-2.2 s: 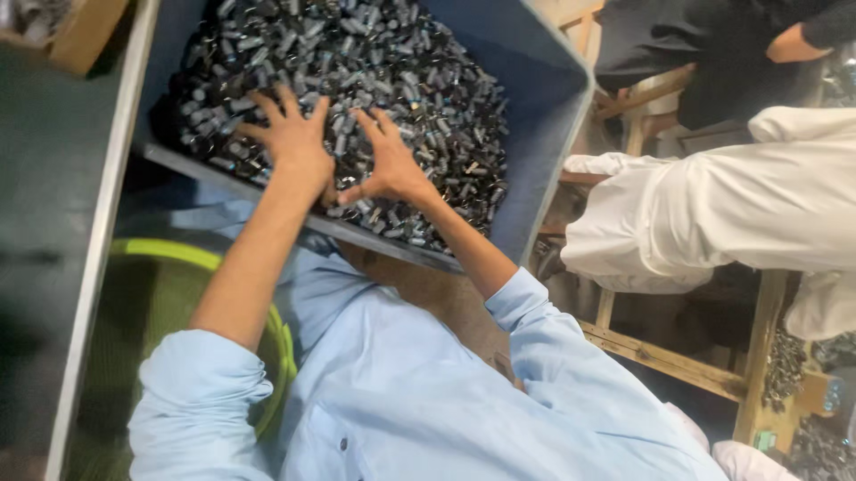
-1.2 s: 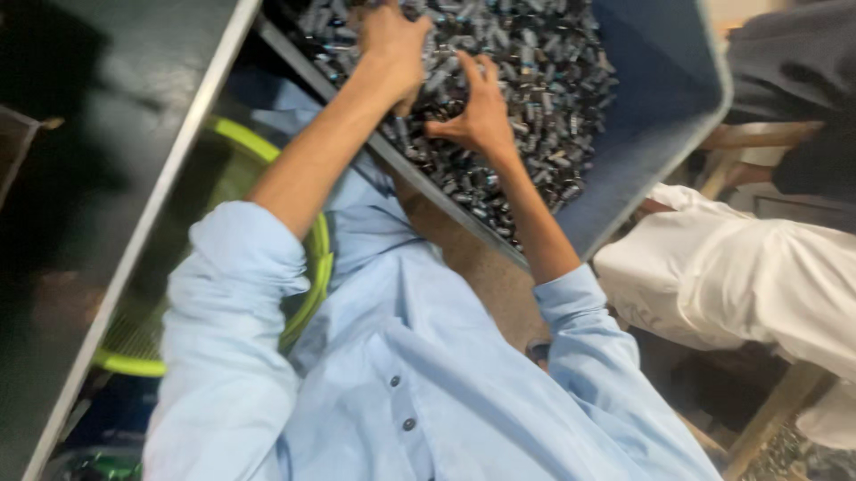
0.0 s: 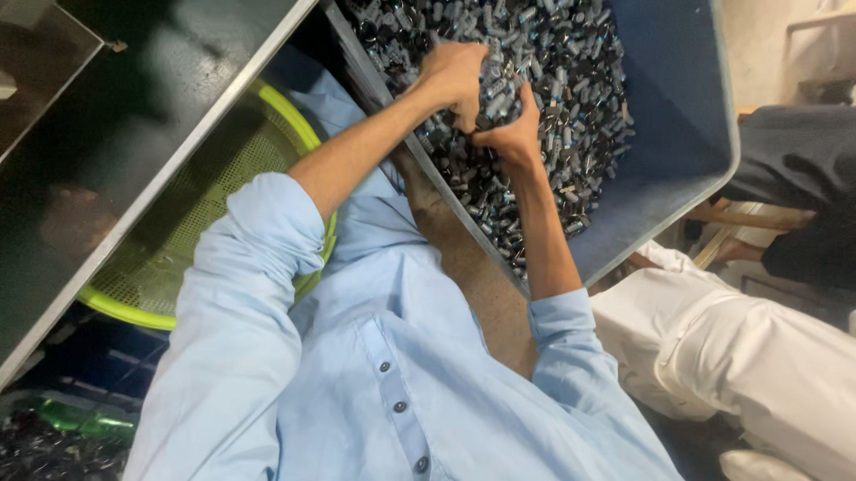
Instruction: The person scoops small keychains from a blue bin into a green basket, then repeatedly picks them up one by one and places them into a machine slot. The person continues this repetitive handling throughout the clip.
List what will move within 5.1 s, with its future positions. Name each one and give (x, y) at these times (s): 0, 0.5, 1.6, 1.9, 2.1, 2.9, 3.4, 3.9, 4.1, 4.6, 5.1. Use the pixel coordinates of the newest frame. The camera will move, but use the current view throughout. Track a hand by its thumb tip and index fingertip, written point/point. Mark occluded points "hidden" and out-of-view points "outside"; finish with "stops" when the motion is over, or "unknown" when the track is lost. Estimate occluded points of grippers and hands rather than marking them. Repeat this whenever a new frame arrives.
handful of gray keychains: (496, 91) (543, 86) (621, 14) (451, 139) (258, 237) (246, 194) stops
left hand: (464, 124)/(483, 65) (516, 129)/(537, 48) (614, 46)/outside (412, 257)/(398, 83) (303, 306)/(237, 236) (297, 245)/(293, 230) (490, 201)/(524, 158) (516, 188)/(555, 125) (496, 185)/(530, 105) (487, 186)/(518, 114) (476, 197)/(511, 133)
right hand: (465, 133)/(508, 64) (517, 134)/(531, 98) (620, 70)/(617, 68) (452, 194)/(506, 112) (315, 263)/(317, 178) (443, 192)/(464, 173) (482, 189)/(571, 128) (506, 186)/(579, 99) (501, 203)/(567, 125) (496, 208)/(557, 140) (507, 205)/(556, 149)

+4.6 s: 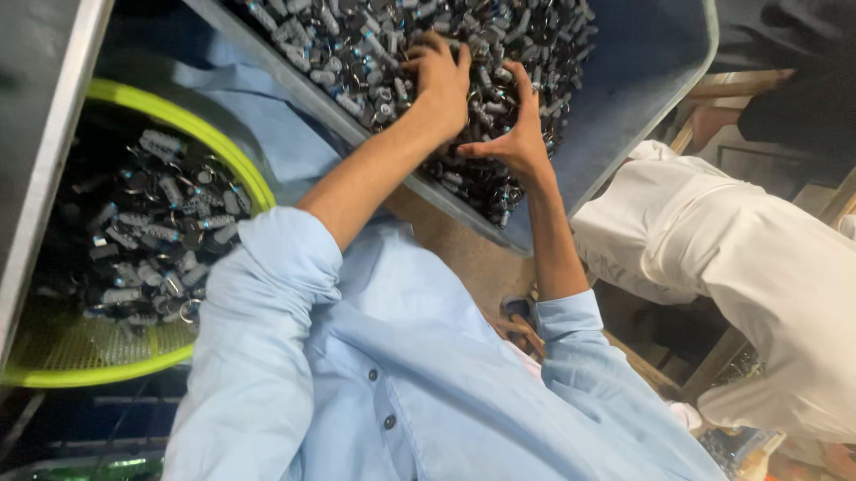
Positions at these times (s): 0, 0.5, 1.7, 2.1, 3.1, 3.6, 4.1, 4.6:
handful of gray keychains: (490, 100) (491, 98) (499, 92) (599, 53) (389, 167) (163, 239) (160, 224) (160, 224)
gray keychain with blue tip: hidden hidden hidden hidden hidden (10, 267) (10, 267) (66, 272)
left hand: (444, 126)/(461, 32) (435, 142)/(458, 57) (448, 133)/(464, 56) (523, 104)/(561, 16) unknown
right hand: (458, 152)/(510, 57) (469, 146)/(511, 67) (474, 140)/(525, 73) (565, 108)/(651, 23) (410, 213)/(513, 90) (226, 238)/(163, 145) (260, 203)/(153, 149) (205, 180)/(166, 159)

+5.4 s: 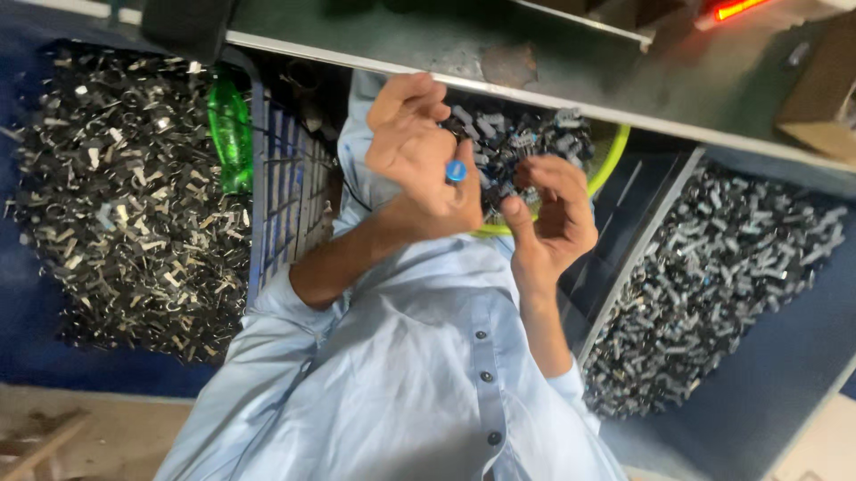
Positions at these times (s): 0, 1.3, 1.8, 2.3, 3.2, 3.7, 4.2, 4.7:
green mesh basket: (519, 154) (519, 154) (519, 154) (519, 154) (492, 166) (481, 161) (488, 153) (488, 153)
gray keychain with blue tip: (456, 171) (500, 176) (503, 174) outside hidden hidden hidden hidden
left hand: (477, 139)/(412, 119) (499, 163)/(513, 140) (503, 160)/(515, 136) (410, 148)/(412, 127) (408, 174)/(397, 144) (377, 143)/(359, 109) (478, 169)/(486, 151) (477, 159)/(494, 143)
right hand: (503, 195)/(531, 173) (508, 182)/(507, 143) (515, 160)/(489, 154) outside (546, 213)/(550, 217) (529, 214)/(535, 208) (510, 161)/(524, 149) (505, 164)/(516, 158)

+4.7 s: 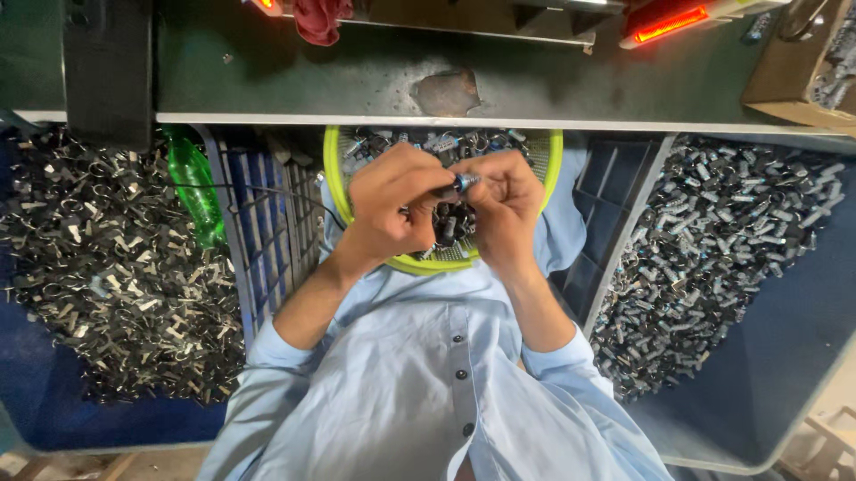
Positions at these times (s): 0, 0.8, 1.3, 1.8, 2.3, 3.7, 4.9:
gray keychain with blue tip: (464, 183) outside hidden hidden hidden hidden hidden
gray keychain with blue tip: hidden (409, 200) (359, 184) (408, 150) (427, 146) hidden hidden
gray keychain with blue tip: hidden hidden hidden hidden hidden (456, 145) (546, 191)
left hand: (436, 188)/(448, 175) (371, 174)/(392, 176) (348, 156)/(360, 173) (389, 156)/(387, 148) (357, 207)/(362, 184) (448, 158)/(437, 155) (480, 187)/(500, 174)
right hand: (470, 182)/(480, 174) outside (419, 145)/(417, 112) (411, 152)/(416, 141) (425, 155)/(452, 144) (454, 179)/(471, 139) (548, 192)/(563, 200)

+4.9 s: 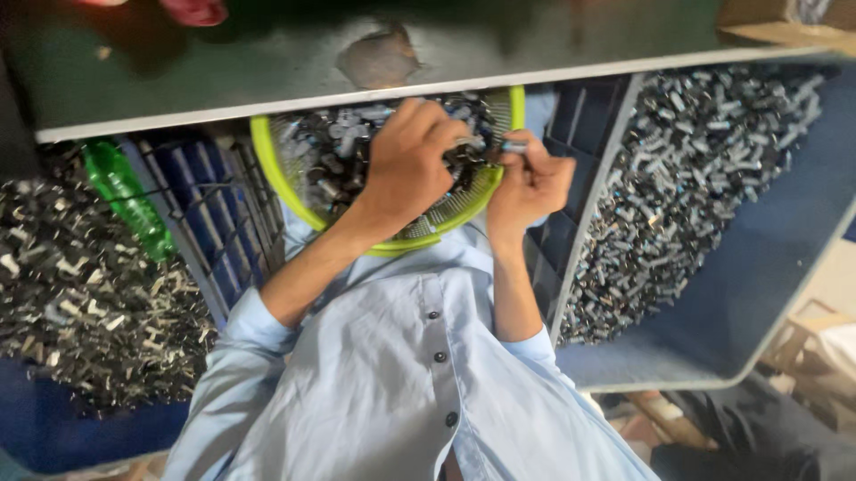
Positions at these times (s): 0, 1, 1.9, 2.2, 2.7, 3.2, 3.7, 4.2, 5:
gray keychain with blue tip: hidden hidden (419, 152) (417, 151) (489, 135) (465, 149) outside hidden hidden
left hand: (440, 154)/(459, 139) (389, 182)/(365, 168) (394, 192)/(388, 166) (394, 165)/(394, 148) (405, 194)/(411, 178) (360, 199)/(359, 189) (371, 178)/(367, 154) (360, 187)/(356, 168) (379, 180)/(372, 159)
right hand: (515, 146)/(532, 154) outside (436, 150)/(441, 143) (426, 159)/(441, 149) (485, 136)/(527, 141) (461, 150)/(496, 150) outside outside (422, 154)/(418, 138)

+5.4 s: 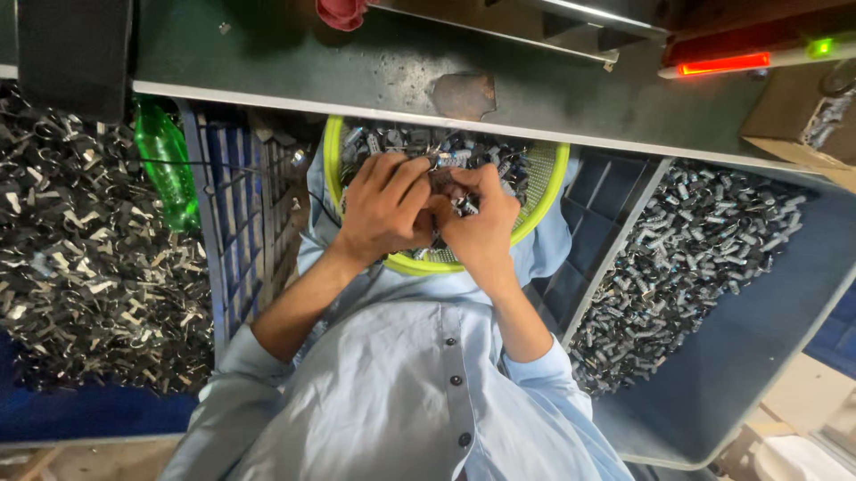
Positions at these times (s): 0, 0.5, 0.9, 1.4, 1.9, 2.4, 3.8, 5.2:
gray keychain with blue tip: (445, 182) outside hidden hidden hidden hidden hidden hidden
gray keychain with blue tip: hidden hidden hidden hidden hidden (443, 166) outside hidden
left hand: (426, 203)/(426, 183) (425, 235)/(428, 182) outside outside unknown
right hand: (449, 187)/(459, 179) outside unknown

